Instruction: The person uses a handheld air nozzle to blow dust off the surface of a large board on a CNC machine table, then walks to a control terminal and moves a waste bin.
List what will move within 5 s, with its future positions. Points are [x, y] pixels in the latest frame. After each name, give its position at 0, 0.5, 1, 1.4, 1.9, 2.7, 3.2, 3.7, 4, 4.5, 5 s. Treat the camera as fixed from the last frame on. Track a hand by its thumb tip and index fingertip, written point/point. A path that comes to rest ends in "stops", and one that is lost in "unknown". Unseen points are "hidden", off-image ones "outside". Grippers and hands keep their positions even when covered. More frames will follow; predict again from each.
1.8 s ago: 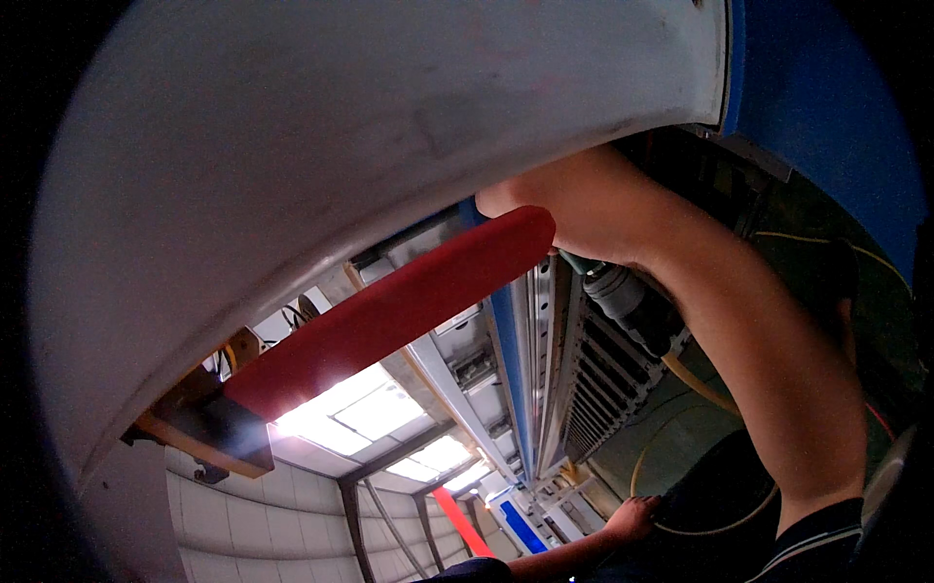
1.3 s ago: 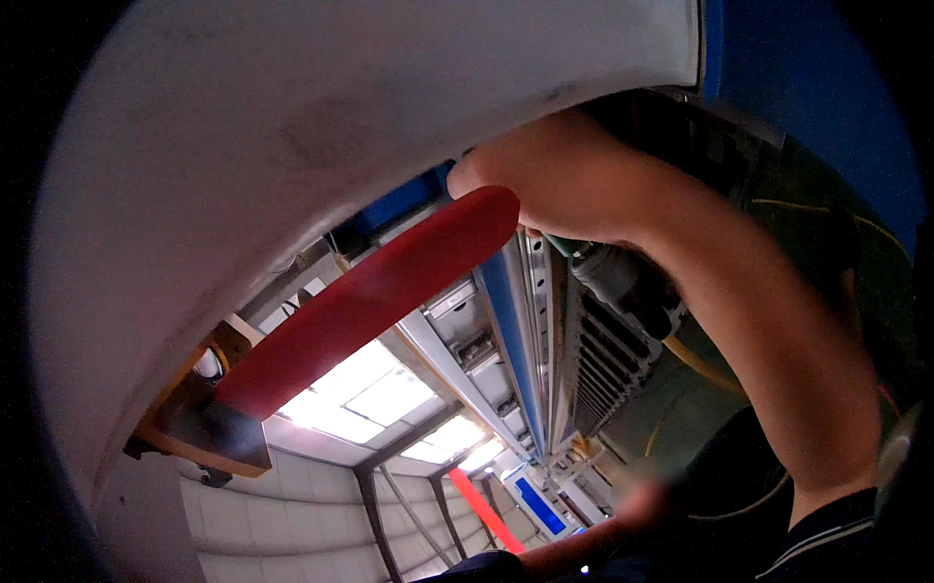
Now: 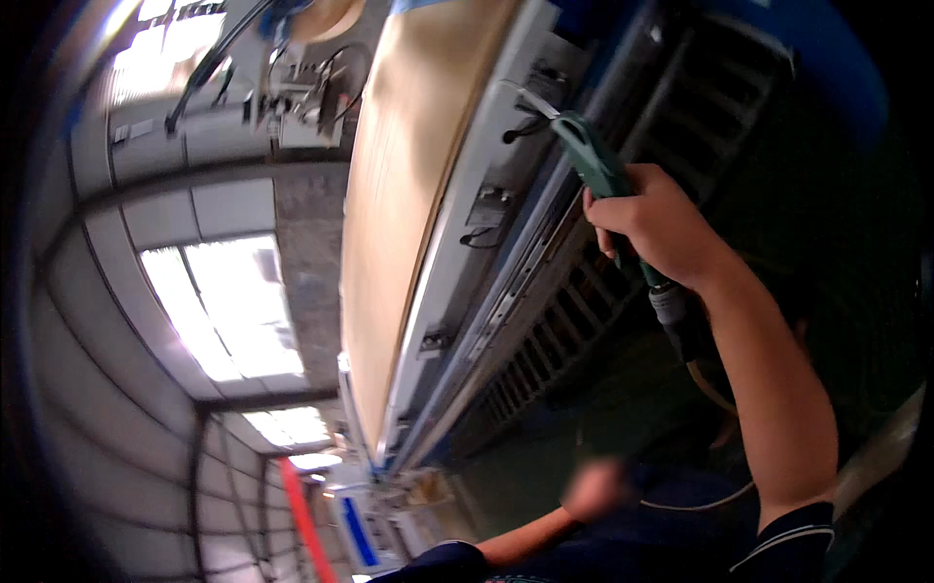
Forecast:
green air blow gun: [598, 163] [477, 204] [392, 336] [409, 230] [598, 319] [701, 441] [751, 412] [784, 376] [898, 369] hidden hidden
tan air hose: [686, 507] [714, 493] [724, 440] [717, 428] [703, 453] [699, 456] [709, 457] [724, 433] [744, 425] [736, 443] [731, 438]
left hand: [625, 488]/[621, 475] [622, 481]/[619, 473] [632, 483]/[630, 476] [632, 487]/[631, 483] [619, 484]/[618, 480] [625, 472]/[624, 469] [621, 482]/[621, 479] [616, 463]/[615, 460] [622, 453]/[621, 452] [620, 457]/[619, 454] [612, 459]/[613, 456]
right hand: [598, 206]/[617, 226] [498, 253]/[539, 219] [414, 371]/[436, 347] [427, 261]/[455, 226] [614, 361]/[632, 324] [712, 484]/[726, 456] [755, 442]/[777, 428] [790, 415]/[809, 401] [882, 414]/[892, 406] unknown

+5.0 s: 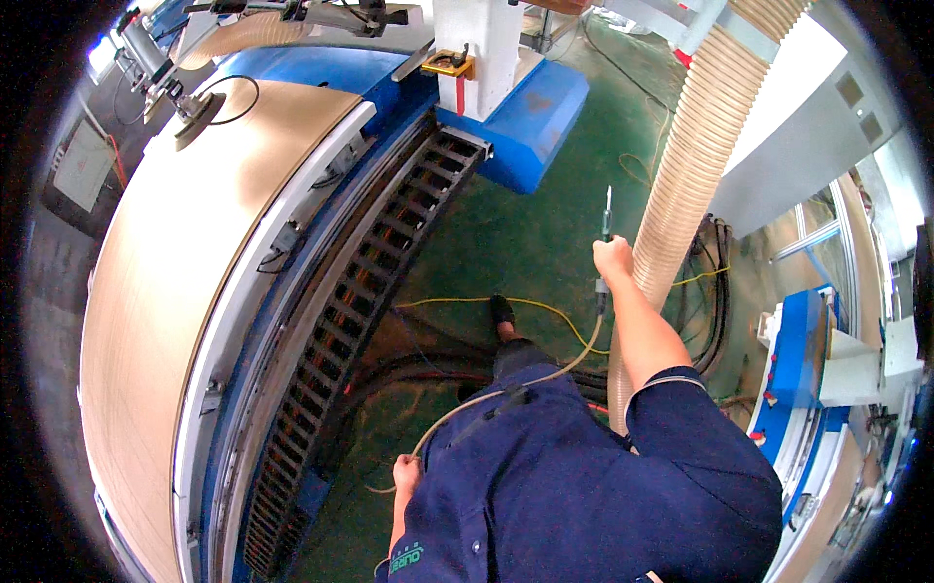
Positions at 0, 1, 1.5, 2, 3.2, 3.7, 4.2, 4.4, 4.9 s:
green air blow gun: [607, 226] [637, 271] [706, 372] [690, 522] [803, 458] [810, 459] [825, 426] [821, 425] [844, 408]
tan air hose: [499, 392] [474, 422] [529, 413] [602, 460] [639, 456] [649, 461] [660, 477] [680, 473] [749, 441]
left hand: [415, 460]/[414, 460] [428, 441]/[425, 441] [453, 427]/[449, 429] [546, 443]/[539, 442] [586, 412]/[579, 410] [619, 409]/[609, 403] [646, 413]/[641, 408] [666, 407]/[659, 407] [739, 375]/[732, 378]
right hand: [603, 244]/[608, 246] [628, 289]/[628, 289] [695, 374]/[691, 377] [688, 514]/[684, 513] [797, 453]/[792, 453] [804, 454]/[800, 455] [819, 424]/[815, 425] [816, 422]/[811, 422] [837, 403]/[834, 405]

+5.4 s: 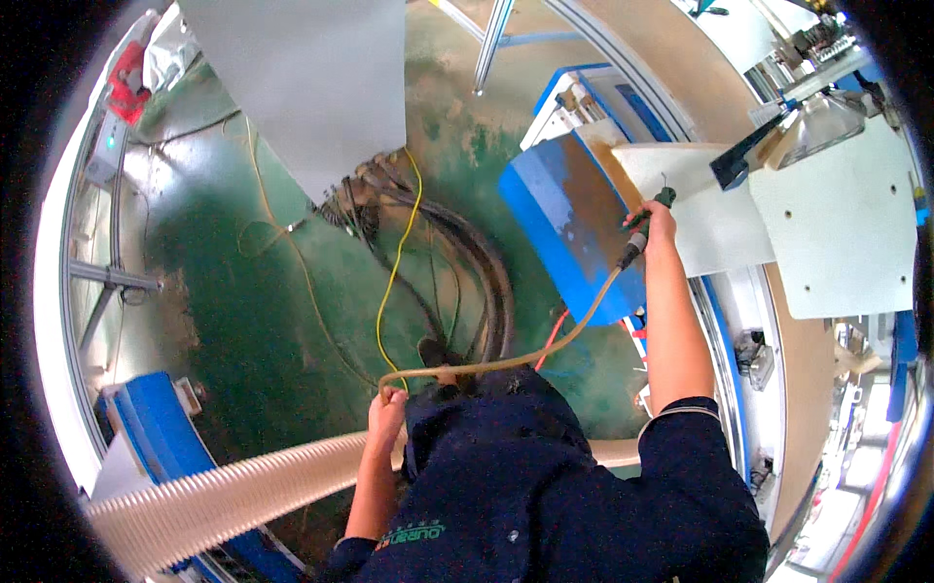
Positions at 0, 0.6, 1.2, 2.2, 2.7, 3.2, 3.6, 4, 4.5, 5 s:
green air blow gun: [663, 200] [664, 100] [537, 136] [493, 198] [498, 153] [511, 131] [517, 122] [510, 134] [483, 124] [454, 109]
tan air hose: [511, 363] [469, 225] [468, 302] [391, 305] [376, 242] [406, 242] [444, 259] [470, 283] [496, 284] [475, 282]
left hand: [399, 394]/[404, 399] [382, 310]/[379, 317] [381, 249]/[380, 255] [348, 264]/[347, 272] [342, 261]/[343, 271] [350, 269]/[350, 278] [358, 274]/[354, 278] [374, 280]/[371, 287] [402, 293]/[396, 300] [393, 284]/[388, 291]
right hand: [645, 202]/[641, 208] [648, 99]/[643, 103] [527, 143]/[529, 156] [484, 198]/[478, 204] [487, 150]/[482, 155] [498, 131]/[496, 137] [505, 127]/[505, 134] [505, 143]/[508, 149] [479, 134]/[484, 138] [449, 119]/[454, 127]

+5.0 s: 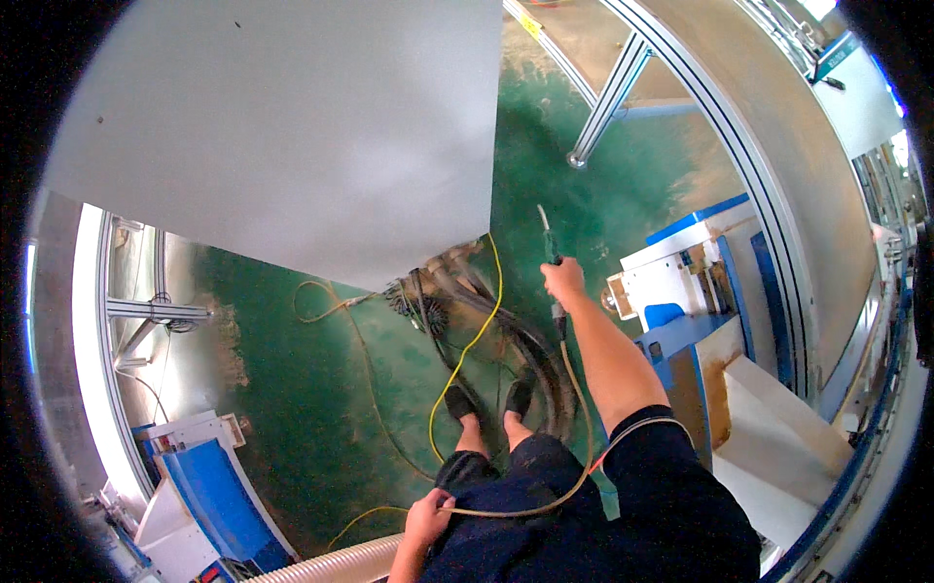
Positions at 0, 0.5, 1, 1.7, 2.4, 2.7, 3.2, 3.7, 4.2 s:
green air blow gun: [552, 248] [551, 265] [533, 302] [638, 180] [694, 283] [695, 294] [698, 358] [667, 482] [584, 439]
tan air hose: [533, 512] [533, 511] [533, 517] [562, 478] [550, 498] [503, 489] [489, 481] [464, 485] [471, 495]
left hand: [453, 502]/[447, 499] [459, 502]/[452, 498] [462, 507]/[454, 503] [466, 498]/[458, 495] [452, 480]/[445, 476] [446, 463]/[440, 458] [437, 459]/[433, 452] [435, 450]/[434, 443] [431, 457]/[429, 450]
right hand: [544, 266]/[549, 273] [546, 283]/[549, 288] [533, 320]/[537, 318] [626, 199]/[626, 206] [680, 281]/[675, 282] [677, 306]/[674, 307] [679, 362]/[674, 368] [647, 482]/[643, 484] [565, 451]/[565, 452]

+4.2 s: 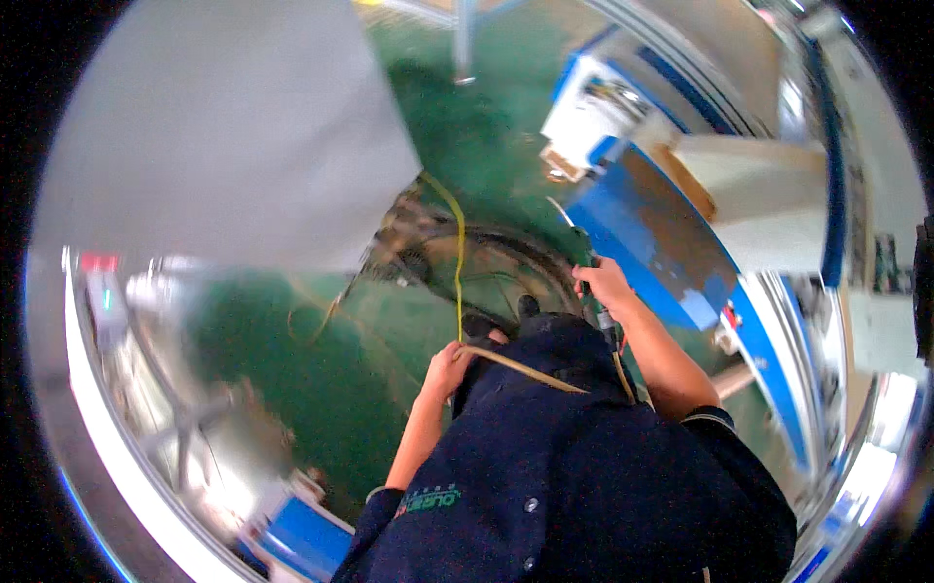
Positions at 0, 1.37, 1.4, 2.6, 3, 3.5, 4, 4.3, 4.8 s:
green air blow gun: [587, 252] [340, 389] [337, 391] [212, 450] [194, 371] [168, 343] [154, 334] [152, 301] [162, 266]
tan air hose: [525, 370] [452, 383] [445, 387] [297, 445] [248, 425] [191, 398] [156, 369] [143, 345] [140, 333]
left hand: [470, 352]/[466, 350] [438, 433]/[440, 435] [431, 436]/[432, 437] [306, 489]/[313, 491] [246, 456]/[253, 459] [187, 412]/[192, 414] [153, 380]/[156, 382] [141, 355]/[144, 357] [137, 339]/[141, 343]
right hand: [577, 271]/[578, 274] [353, 389]/[350, 375] [349, 391]/[346, 377] [214, 445]/[216, 439] [198, 373]/[202, 365] [170, 346]/[175, 341] [155, 336]/[160, 332] [154, 304]/[158, 301] [164, 271]/[167, 270]

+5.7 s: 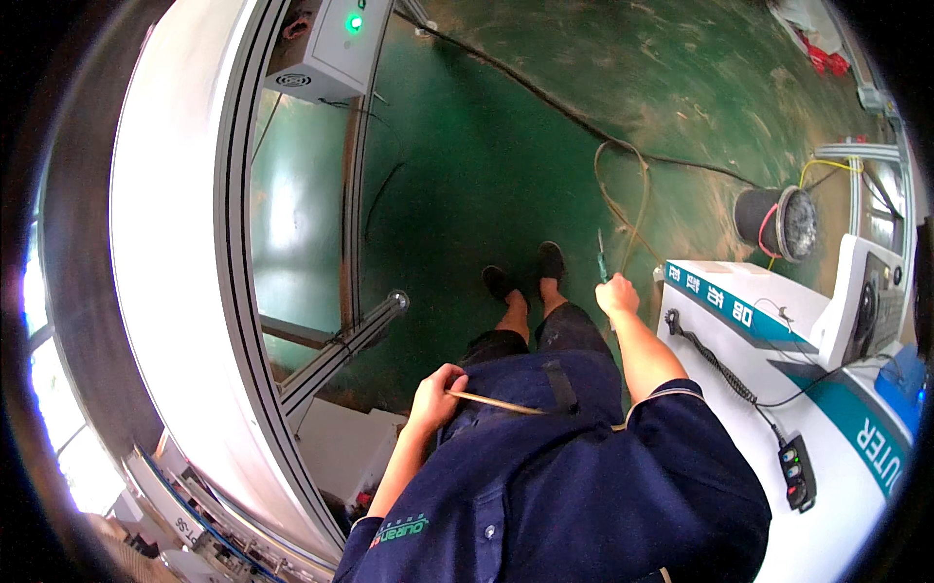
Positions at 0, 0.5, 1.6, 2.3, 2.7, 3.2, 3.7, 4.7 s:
green air blow gun: [604, 268] [625, 299] [684, 270] [722, 246] [740, 143] [767, 84] outside hidden
tan air hose: [504, 404] [497, 389] [538, 280] [614, 116] [615, 59] [709, 41] outside hidden
left hand: [465, 380]/[460, 377] [457, 362]/[454, 360] [505, 243]/[500, 238] [588, 58]/[583, 60] [600, 20]/[594, 22] outside outside/[663, 3] outside
right hand: [608, 287]/[613, 286] [624, 313]/[626, 314] [680, 277]/[677, 284] [711, 240]/[704, 244] [737, 134]/[732, 137] [766, 77]/[762, 80] [734, 32]/[729, 36] [767, 78]/[765, 79]

